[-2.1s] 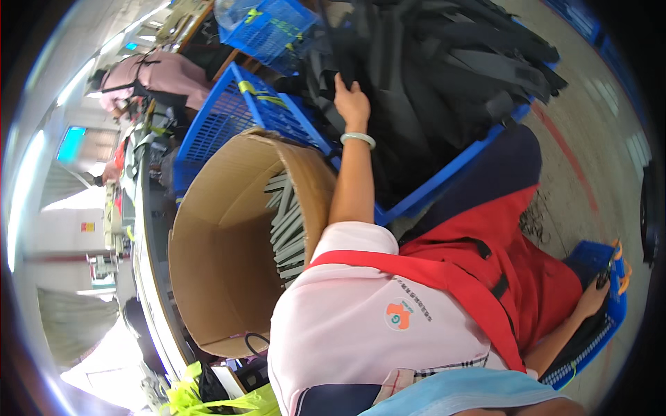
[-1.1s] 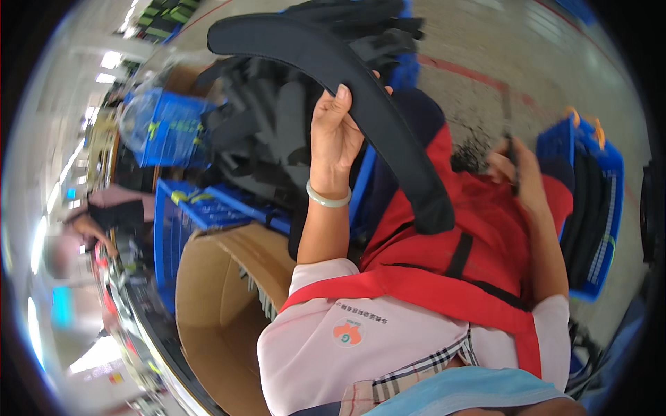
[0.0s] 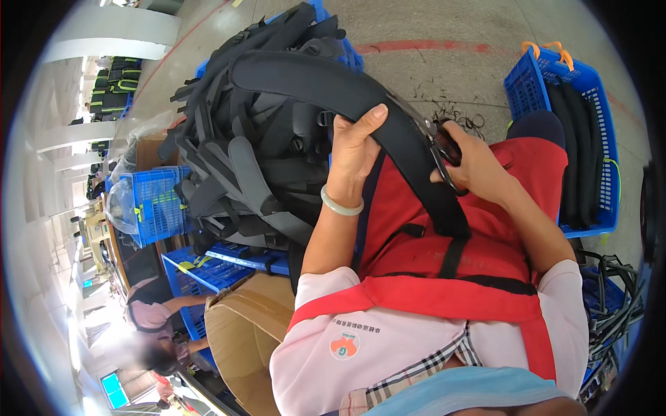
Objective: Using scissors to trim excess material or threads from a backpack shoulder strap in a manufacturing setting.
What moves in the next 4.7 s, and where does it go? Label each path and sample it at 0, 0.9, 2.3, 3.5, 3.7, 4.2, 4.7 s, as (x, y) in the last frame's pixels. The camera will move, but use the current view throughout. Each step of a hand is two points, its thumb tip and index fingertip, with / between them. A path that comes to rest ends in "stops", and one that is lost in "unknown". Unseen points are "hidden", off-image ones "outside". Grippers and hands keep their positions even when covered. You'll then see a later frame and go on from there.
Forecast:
black-handled scissors: (435, 144) (503, 107) (545, 136) (482, 162) (481, 177) (472, 176) (468, 174)
dark padded shoulder strap: (366, 102) (424, 188) (408, 96) (375, 80) (370, 80) (377, 84) (389, 94)
left hand: (381, 107)/(375, 94) (421, 175)/(414, 169) (446, 150)/(453, 126) (436, 150)/(433, 133) (437, 154)/(432, 137) (438, 159)/(433, 142) (427, 153)/(424, 133)
right hand: (431, 173)/(442, 139) (476, 123)/(487, 123) (520, 143)/(516, 139) (475, 205)/(487, 167) (479, 227)/(489, 179) (468, 221)/(482, 181) (464, 209)/(478, 181)

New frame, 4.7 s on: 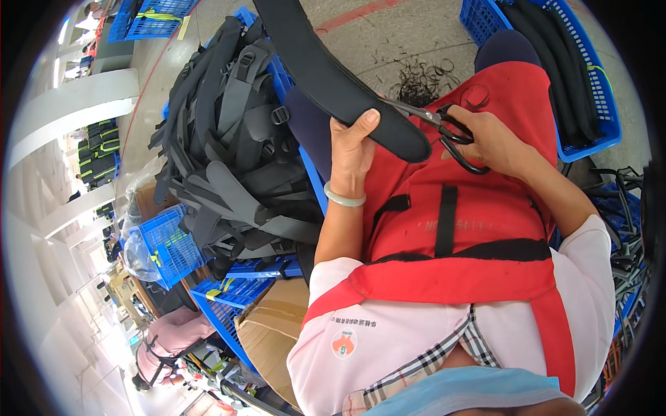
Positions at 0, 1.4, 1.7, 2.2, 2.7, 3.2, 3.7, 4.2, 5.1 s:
black-handled scissors: (437, 121) (428, 118) (421, 118) (422, 119) (425, 116) (417, 113) (419, 112) (426, 117) (426, 111)
dark padded shoulder strap: (317, 71) (312, 79) (306, 76) (303, 79) (323, 86) (310, 81) (323, 84) (322, 87) (343, 88)
left hand: (379, 114)/(371, 94) (373, 115)/(363, 102) (384, 119)/(368, 102) (383, 123)/(369, 103) (359, 110)/(354, 95) (376, 118)/(368, 100) (375, 116)/(367, 101) (371, 115)/(362, 98) (369, 105)/(363, 88)
right hand: (445, 159)/(452, 124) (445, 156)/(440, 107) (439, 155)/(433, 111) (441, 154)/(437, 112) (436, 141)/(440, 116) (432, 144)/(431, 110) (442, 154)/(433, 102) (446, 154)/(436, 105) (437, 136)/(440, 112)

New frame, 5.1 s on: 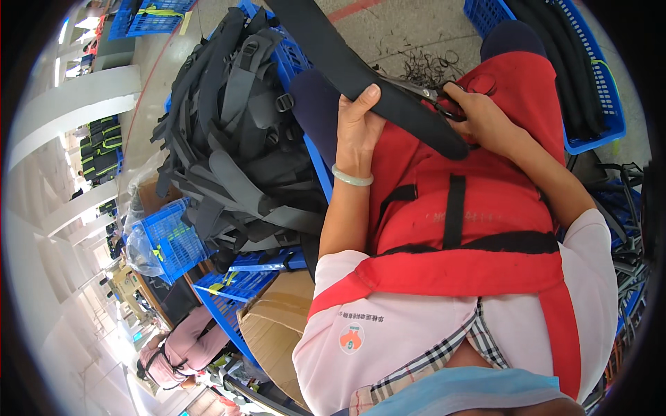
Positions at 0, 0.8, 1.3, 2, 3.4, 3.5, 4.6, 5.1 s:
dark padded shoulder strap: (349, 73) (331, 65) (326, 92) (339, 92) (345, 98) (343, 100) (356, 101) (373, 105)
left hand: (375, 89)/(369, 72) (392, 97)/(385, 84) (357, 105)/(347, 80) (387, 114)/(371, 92) (392, 115)/(377, 97) (389, 115)/(374, 98) (384, 109)/(372, 95) (368, 99)/(361, 88)
right hand: (444, 123)/(447, 98) (441, 121)/(443, 94) (439, 123)/(443, 100) (442, 131)/(436, 98) (452, 138)/(446, 99) (450, 136)/(447, 106) (449, 133)/(436, 96) (441, 127)/(439, 104)

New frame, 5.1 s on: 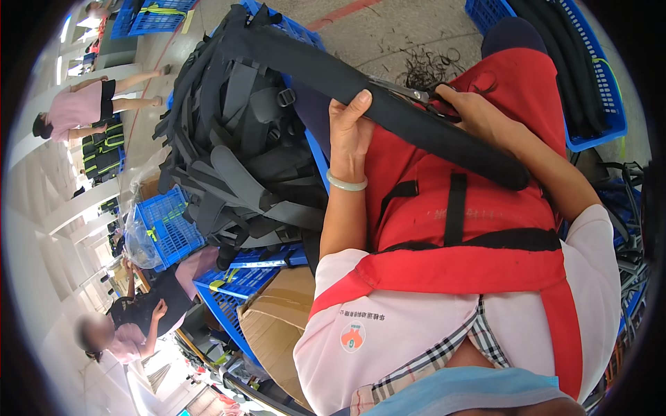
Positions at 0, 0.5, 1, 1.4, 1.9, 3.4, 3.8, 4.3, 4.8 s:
black-handled scissors: (423, 97) (423, 95) (411, 84) (409, 86) (407, 86) (599, 79) (554, 48) outside (461, 0)
dark padded shoulder strap: (373, 100) (372, 100) (377, 102) (377, 100) (377, 104) (594, 46) (569, 42) stops
dark padded shoulder strap: (254, 193) (254, 193) (254, 193) (254, 193) (254, 193) (254, 193) (254, 193) (254, 193) (171, 174)
left hand: (368, 93)/(361, 82) (378, 95)/(368, 85) (371, 88)/(362, 78) (373, 88)/(363, 78) (353, 80)/(352, 74) (420, 70)/(426, 63) (422, 77)/(425, 70) (252, 152)/(225, 157) (197, 193)/(148, 209)
right hand: (441, 122)/(439, 99) (434, 117)/(434, 96) (427, 112)/(424, 81) (421, 110)/(423, 90) (417, 110)/(425, 94) (590, 63)/(587, 64) (543, 50)/(541, 44) (478, 2)/outside (455, 11)/(455, 10)

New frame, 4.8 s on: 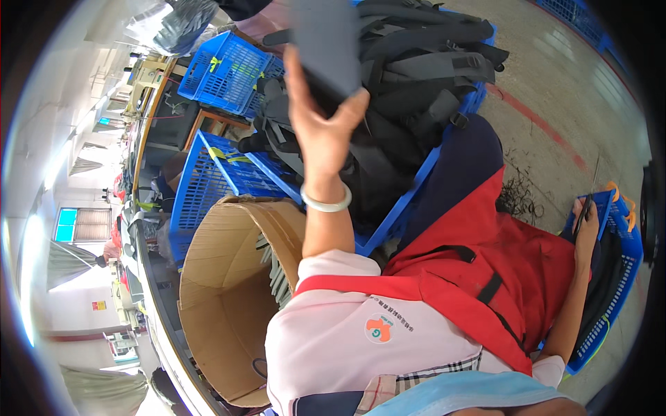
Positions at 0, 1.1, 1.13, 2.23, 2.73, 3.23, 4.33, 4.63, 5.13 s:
black-handled scissors: (588, 202) (542, 222) (539, 221) (536, 223) (546, 214) (585, 213) (546, 235) (547, 242) (553, 255)
dark padded shoulder strap: (328, 52) (504, 167) (504, 168) (512, 172) (524, 167) (488, 202) (472, 226) (474, 231) (475, 243)
left hand: (362, 99)/(301, 51) (519, 154)/(520, 142) (521, 157)/(521, 144) (532, 173)/(534, 160) (545, 175)/(548, 162) (488, 234)/(493, 224) (544, 207)/(545, 202) (543, 216)/(545, 211) (542, 232)/(545, 226)
right hand: (579, 202)/(578, 200) (521, 233)/(530, 228) (521, 232)/(530, 226) (520, 233)/(534, 231) (529, 221)/(542, 214) (561, 214)/(567, 210) (521, 262)/(548, 250) (526, 268)/(547, 259) (531, 280)/(554, 262)

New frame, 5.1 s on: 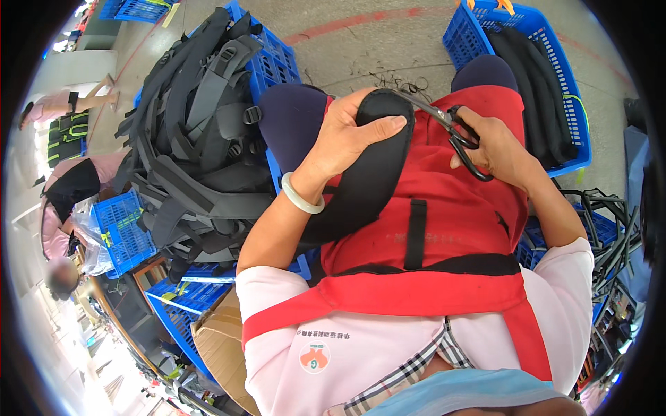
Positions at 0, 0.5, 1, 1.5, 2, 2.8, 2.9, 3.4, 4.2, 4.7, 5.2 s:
black-handled scissors: (447, 121) (456, 117) (468, 116) (473, 106) (472, 95) (467, 133) (471, 132) (473, 132) (486, 132) (497, 130) (496, 124)
dark padded shoulder strap: (368, 185) (372, 190) (373, 196) (377, 200) (373, 202) (370, 202) (371, 202) (373, 205) (376, 211) (384, 216) (383, 217)
left hand: (402, 122)/(402, 112) (414, 129)/(414, 113) (420, 137)/(422, 126) (433, 147)/(437, 131) (429, 153)/(434, 127) (417, 155)/(418, 138) (421, 154)/(423, 140) (426, 161)/(429, 146) (436, 166)/(441, 149) (451, 183)/(452, 174) (455, 183)/(449, 176)
right hand: (447, 166)/(457, 124) (464, 164)/(471, 120) (483, 158)/(486, 119) (492, 137)/(486, 96) (481, 141)/(490, 104) (483, 177)/(482, 137) (489, 179)/(488, 139) (496, 187)/(491, 137) (501, 176)/(505, 137) (529, 166)/(529, 126) (533, 151)/(532, 109)

